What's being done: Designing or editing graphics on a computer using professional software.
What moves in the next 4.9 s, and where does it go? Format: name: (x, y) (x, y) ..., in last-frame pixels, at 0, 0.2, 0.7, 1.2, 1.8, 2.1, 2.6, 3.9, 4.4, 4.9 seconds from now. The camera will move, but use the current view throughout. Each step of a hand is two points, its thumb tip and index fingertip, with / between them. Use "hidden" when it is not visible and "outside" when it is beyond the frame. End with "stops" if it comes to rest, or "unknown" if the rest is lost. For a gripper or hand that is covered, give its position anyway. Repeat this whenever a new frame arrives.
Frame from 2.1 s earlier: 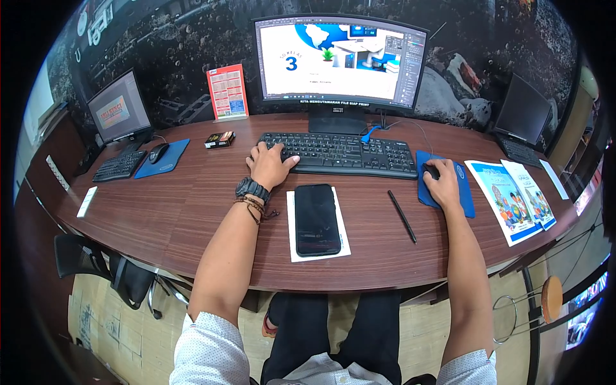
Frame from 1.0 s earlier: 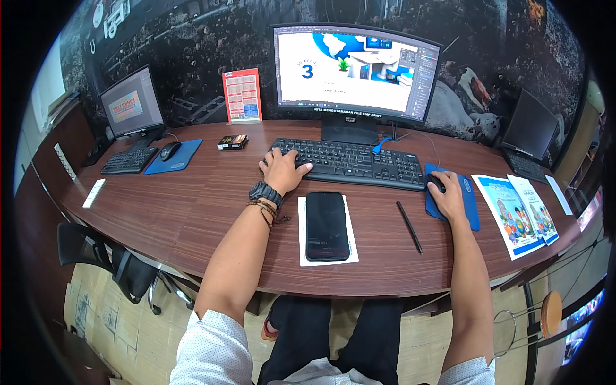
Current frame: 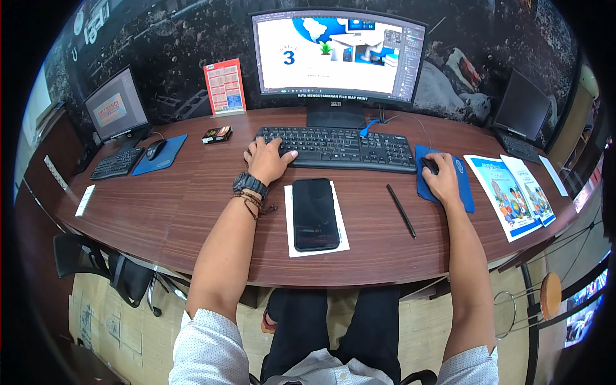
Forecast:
left hand: (294, 154)/(278, 143) (293, 154)/(277, 142) (293, 154)/(277, 143) (294, 154)/(278, 144) (294, 154)/(277, 144) (294, 154)/(278, 143) (293, 155)/(277, 144) (295, 154)/(278, 144) (298, 155)/(282, 143) (307, 149)/(284, 140)
right hand: (426, 169)/(428, 157) (426, 168)/(428, 156) (428, 169)/(429, 157) (427, 168)/(428, 157) (427, 168)/(429, 157) (427, 168)/(429, 157) (392, 168)/(388, 155) (380, 160)/(379, 154) (424, 162)/(428, 153) (427, 167)/(429, 156)

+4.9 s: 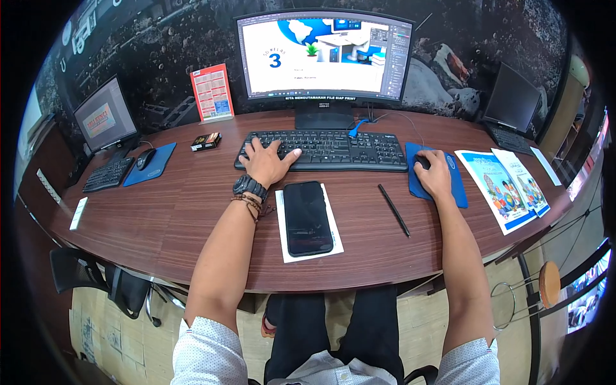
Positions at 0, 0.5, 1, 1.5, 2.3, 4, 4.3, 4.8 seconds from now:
left hand: (298, 152)/(275, 143) (277, 149)/(249, 149) (297, 151)/(280, 145) (292, 154)/(275, 145) unknown

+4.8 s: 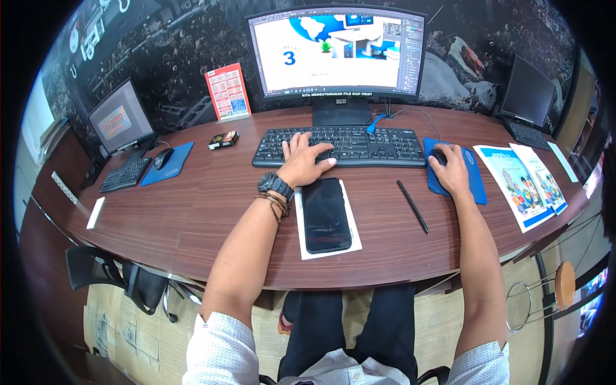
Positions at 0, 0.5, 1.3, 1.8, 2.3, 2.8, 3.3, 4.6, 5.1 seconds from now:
left hand: (331, 164)/(329, 148) (328, 159)/(316, 140) (304, 157)/(278, 139) (306, 158)/(279, 140) (308, 157)/(282, 141) (309, 156)/(284, 142) (310, 156)/(284, 141) (310, 156)/(284, 140) (310, 156)/(297, 147)
right hand: (433, 159)/(438, 147) (434, 159)/(438, 147) (433, 158)/(435, 148) (392, 161)/(386, 156) (357, 140)/(364, 135) (372, 146)/(371, 141) (367, 146)/(366, 144) (366, 146)/(365, 144) (432, 151)/(433, 145)

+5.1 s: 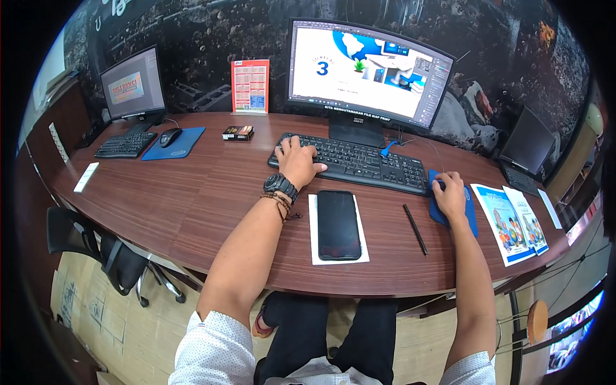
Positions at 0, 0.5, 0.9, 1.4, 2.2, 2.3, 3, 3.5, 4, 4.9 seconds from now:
left hand: (324, 168)/(313, 156) (309, 156)/(300, 148) (286, 155)/(283, 147) (287, 156)/(280, 152) (287, 157)/(279, 151) (287, 157)/(279, 151) (311, 162)/(310, 152) (336, 171)/(330, 160) unknown

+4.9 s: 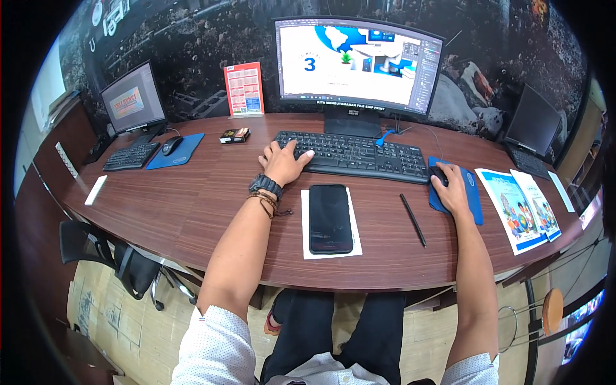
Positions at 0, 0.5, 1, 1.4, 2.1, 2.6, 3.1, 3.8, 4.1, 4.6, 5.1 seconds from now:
left hand: (312, 154)/(292, 142) (312, 155)/(292, 143) (311, 155)/(292, 142) (312, 155)/(292, 143) (311, 154)/(292, 141) (311, 155)/(292, 142) (312, 155)/(293, 142) (310, 155)/(291, 142) (310, 155)/(291, 142) (315, 158)/(306, 155) (314, 160)/(299, 146)

